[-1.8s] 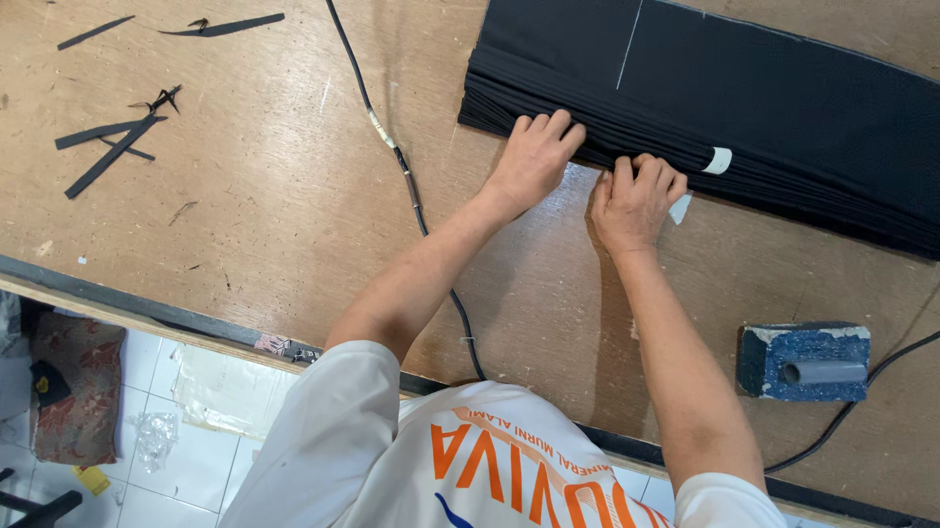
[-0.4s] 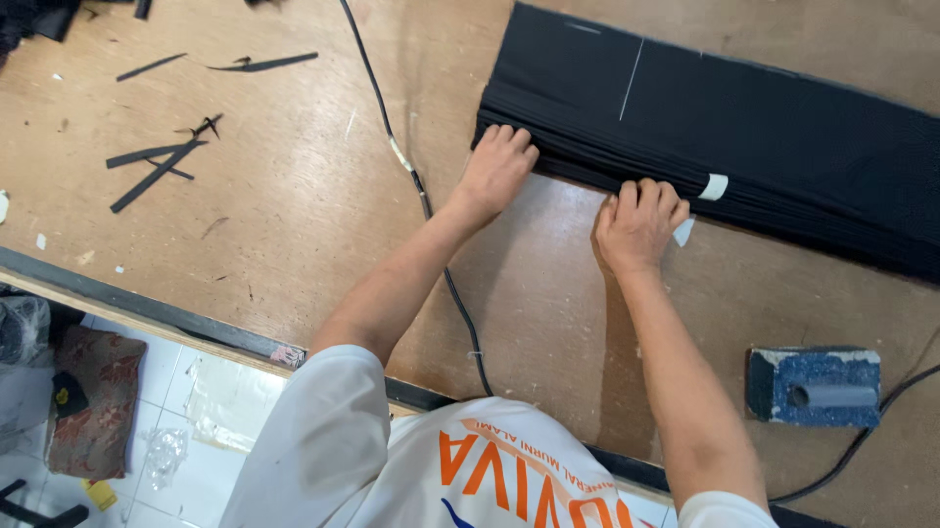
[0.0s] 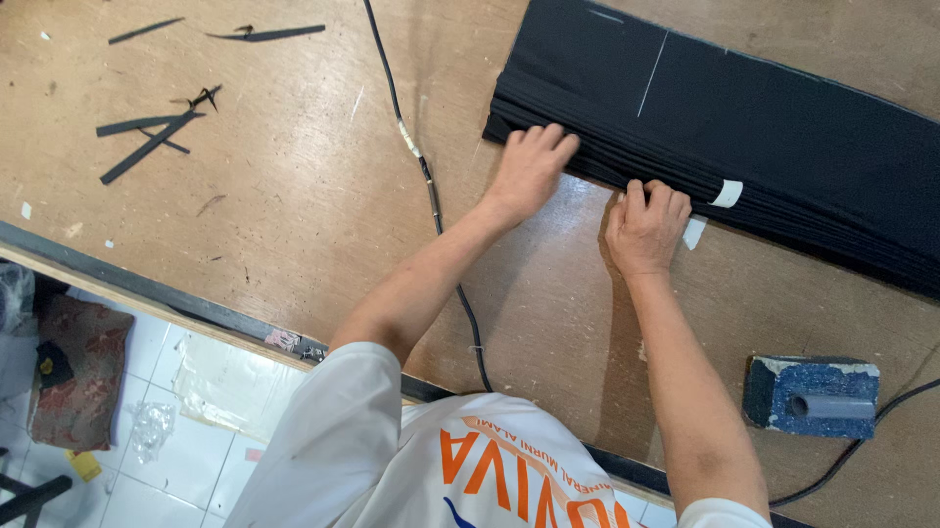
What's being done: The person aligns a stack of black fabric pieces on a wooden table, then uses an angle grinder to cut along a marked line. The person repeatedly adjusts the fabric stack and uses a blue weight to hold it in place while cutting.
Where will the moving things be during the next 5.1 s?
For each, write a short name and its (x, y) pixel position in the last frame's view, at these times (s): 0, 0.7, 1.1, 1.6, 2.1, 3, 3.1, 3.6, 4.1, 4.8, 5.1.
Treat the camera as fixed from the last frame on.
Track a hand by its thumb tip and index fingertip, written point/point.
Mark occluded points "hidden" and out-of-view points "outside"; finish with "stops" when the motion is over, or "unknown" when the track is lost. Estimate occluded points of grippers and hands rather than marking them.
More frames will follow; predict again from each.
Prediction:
left hand: (556, 155)/(573, 140) (591, 175)/(592, 177) (580, 169)/(602, 151) (587, 175)/(587, 176) (590, 182)/(590, 183) (580, 171)/(596, 162) (585, 170)/(598, 165) (587, 176)/(593, 178) (570, 163)/(598, 142) (583, 166)/(589, 163) (577, 168)/(586, 168)
right hand: (623, 199)/(631, 185) (621, 199)/(628, 192) (631, 195)/(648, 173) (628, 196)/(642, 184) (626, 196)/(634, 183) (632, 185)/(647, 169) (632, 185)/(645, 169) (634, 199)/(640, 190) (647, 188)/(664, 174) (644, 192)/(655, 191) (638, 197)/(643, 185)

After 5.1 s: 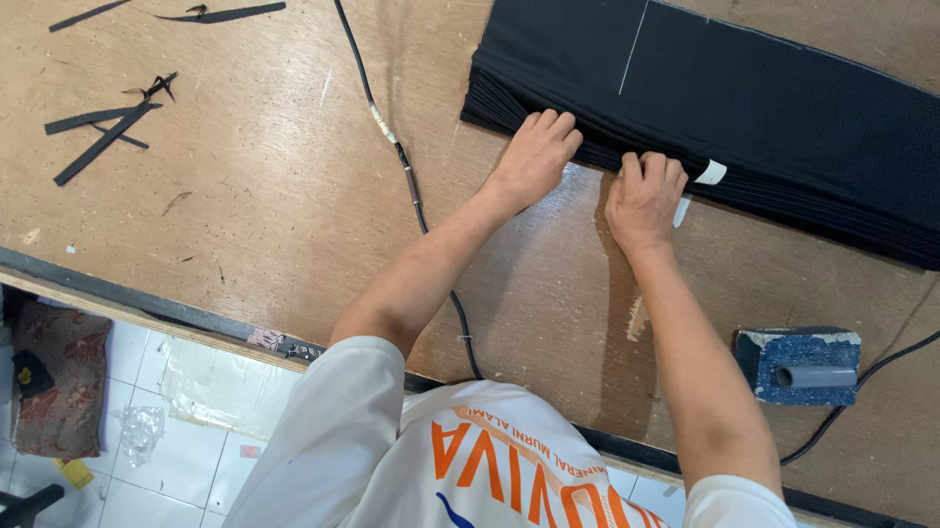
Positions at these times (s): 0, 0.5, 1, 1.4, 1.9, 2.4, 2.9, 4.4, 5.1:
left hand: (559, 145)/(568, 145) (560, 145)/(585, 124) (565, 149)/(570, 153) (571, 145)/(577, 135) (558, 148)/(573, 143) (558, 152)/(569, 150) (556, 147)/(571, 137) (577, 141)/(585, 139) (558, 149)/(557, 150)
right hand: (622, 172)/(626, 160) (613, 172)/(622, 165) (612, 173)/(621, 164) (606, 172)/(621, 160) (614, 169)/(638, 149) (610, 173)/(629, 165) (618, 167)/(644, 144) (596, 177)/(613, 158) (599, 174)/(616, 152)

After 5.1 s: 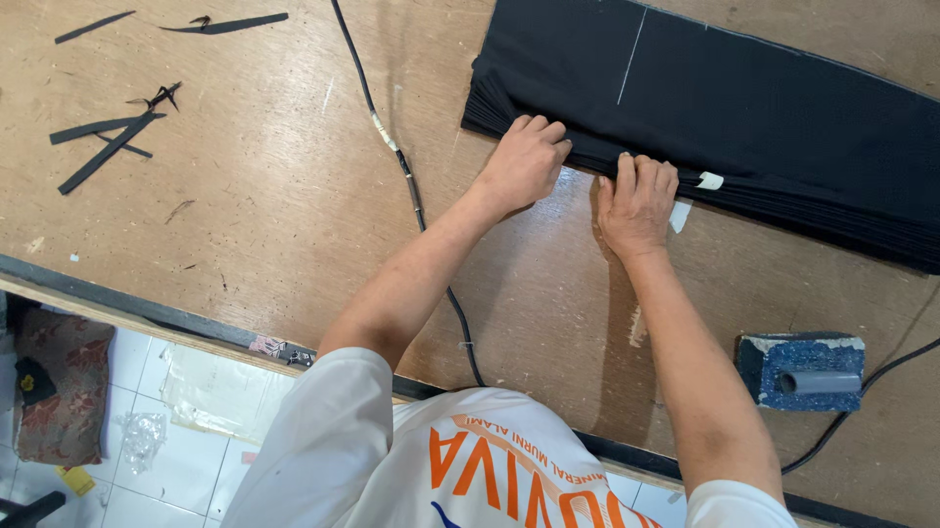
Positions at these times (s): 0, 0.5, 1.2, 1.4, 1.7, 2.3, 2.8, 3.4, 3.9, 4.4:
stack of black fabric pieces: (705, 125) (711, 125) (725, 131) (723, 128) (707, 122) (700, 120) (702, 119) (705, 121) (701, 120) (698, 118)
left hand: (559, 157)/(559, 157) (575, 131)/(599, 90) (561, 162)/(580, 156) (565, 162)/(583, 153) (563, 155)/(570, 153) (555, 153)/(575, 136) (565, 143)/(581, 124) (566, 138)/(604, 89) (567, 139)/(587, 113) (567, 135)/(588, 113)
right hand: (601, 181)/(618, 158) (603, 181)/(614, 161) (599, 191)/(610, 175) (612, 174)/(627, 175) (631, 166)/(638, 149) (623, 163)/(628, 163) (637, 138)/(666, 108) (641, 148)/(661, 135) (631, 164)/(653, 144) (650, 157)/(662, 150)

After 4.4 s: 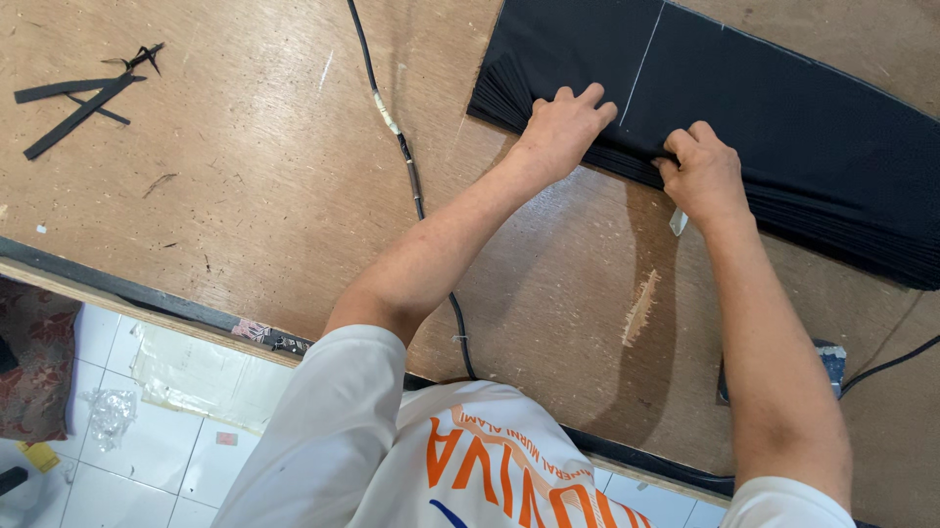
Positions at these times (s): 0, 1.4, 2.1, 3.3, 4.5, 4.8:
stack of black fabric pieces: (709, 128) (727, 149) (729, 164) (754, 160) (758, 147) (753, 147)
blue weight with grey handle: (815, 370) (815, 370) (815, 370) (815, 370) (797, 384) (760, 378)
left hand: (577, 135)/(600, 114) (561, 152)/(580, 140) (553, 166)/(581, 148) (552, 175)/(580, 146) (565, 158)/(598, 135) (579, 148)/(607, 128)
right hand: (657, 163)/(670, 157) (699, 181)/(720, 186) (906, 267)/outside outside (756, 391)/(812, 373) (780, 344)/(816, 318)

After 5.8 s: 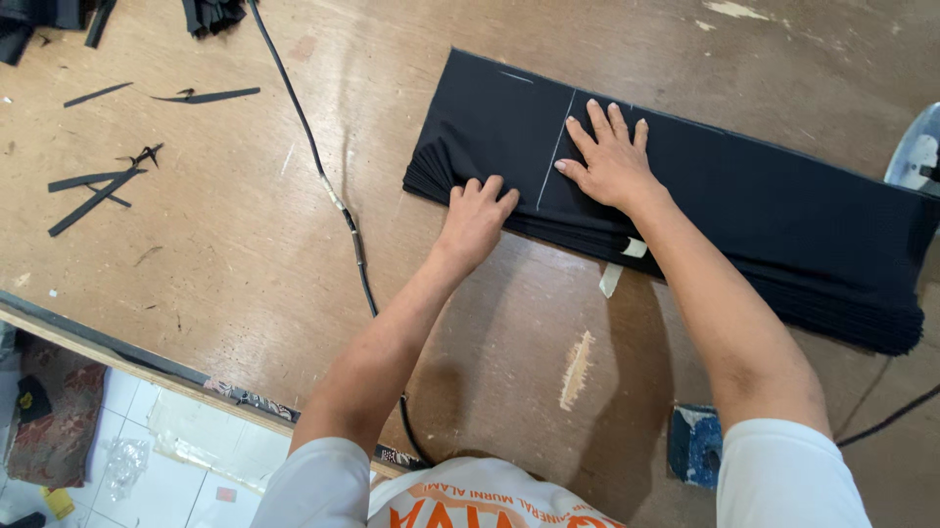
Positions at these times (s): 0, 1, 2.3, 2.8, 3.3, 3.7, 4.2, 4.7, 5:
stack of black fabric pieces: (658, 198) (637, 194) (637, 196) (645, 187) (657, 198) stops
blue weight with grey handle: (698, 446) (698, 446) (698, 446) (698, 446) (698, 446) (698, 446) (724, 462) (746, 295) (698, 232)
left hand: (492, 216)/(515, 193) (492, 203)/(514, 172) (501, 200)/(519, 182) (500, 205)/(519, 191) stops
right hand: (558, 165)/(570, 120) (563, 222)/(549, 215) (547, 214)/(546, 193) (553, 148)/(560, 116) (553, 150)/(568, 121) (671, 387)/(716, 367) (693, 470)/(764, 462) (733, 343)/(782, 286) (698, 268)/(717, 205)

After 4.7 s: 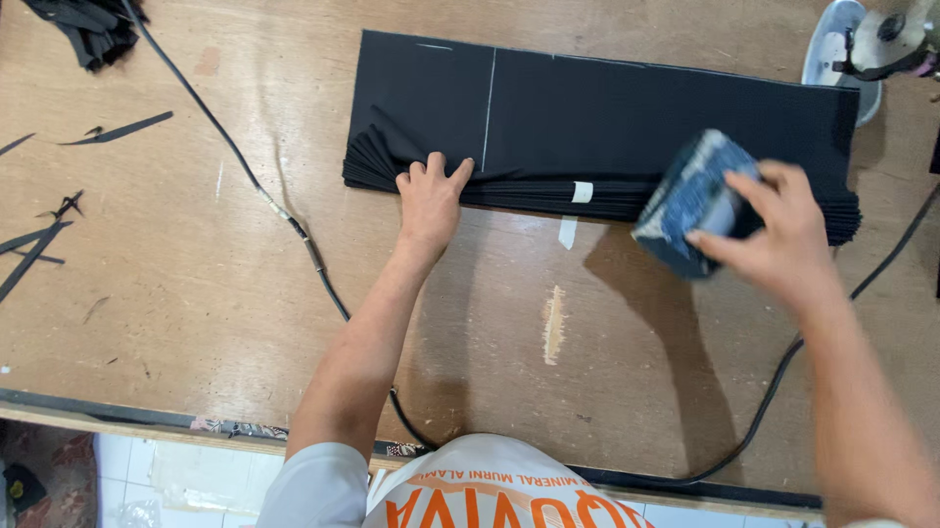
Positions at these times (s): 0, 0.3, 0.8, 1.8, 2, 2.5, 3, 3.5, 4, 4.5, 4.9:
stack of black fabric pieces: (599, 138) (598, 133) (594, 135) (576, 139) stops
blue weight with grey handle: (699, 202) (646, 154) stops
left hand: (441, 189)/(468, 159) (443, 188)/(469, 158) (449, 180)/(469, 154) (445, 180)/(452, 164) (449, 181)/(455, 170) (445, 184)/(459, 157) (453, 188)/(468, 157) (450, 186)/(464, 161) (458, 184)/(459, 184) (455, 186)/(452, 188) (452, 190)/(456, 174)
right hand: (695, 249)/(728, 185) (651, 187)/(657, 124) (636, 193)/(645, 137) (493, 188)/(502, 186) (497, 182)/(510, 191) (507, 176)/(510, 169) (507, 185)/(509, 165) (505, 180)/(510, 174) (508, 185)/(499, 186) (496, 208)/(484, 190) (487, 197)/(485, 182)

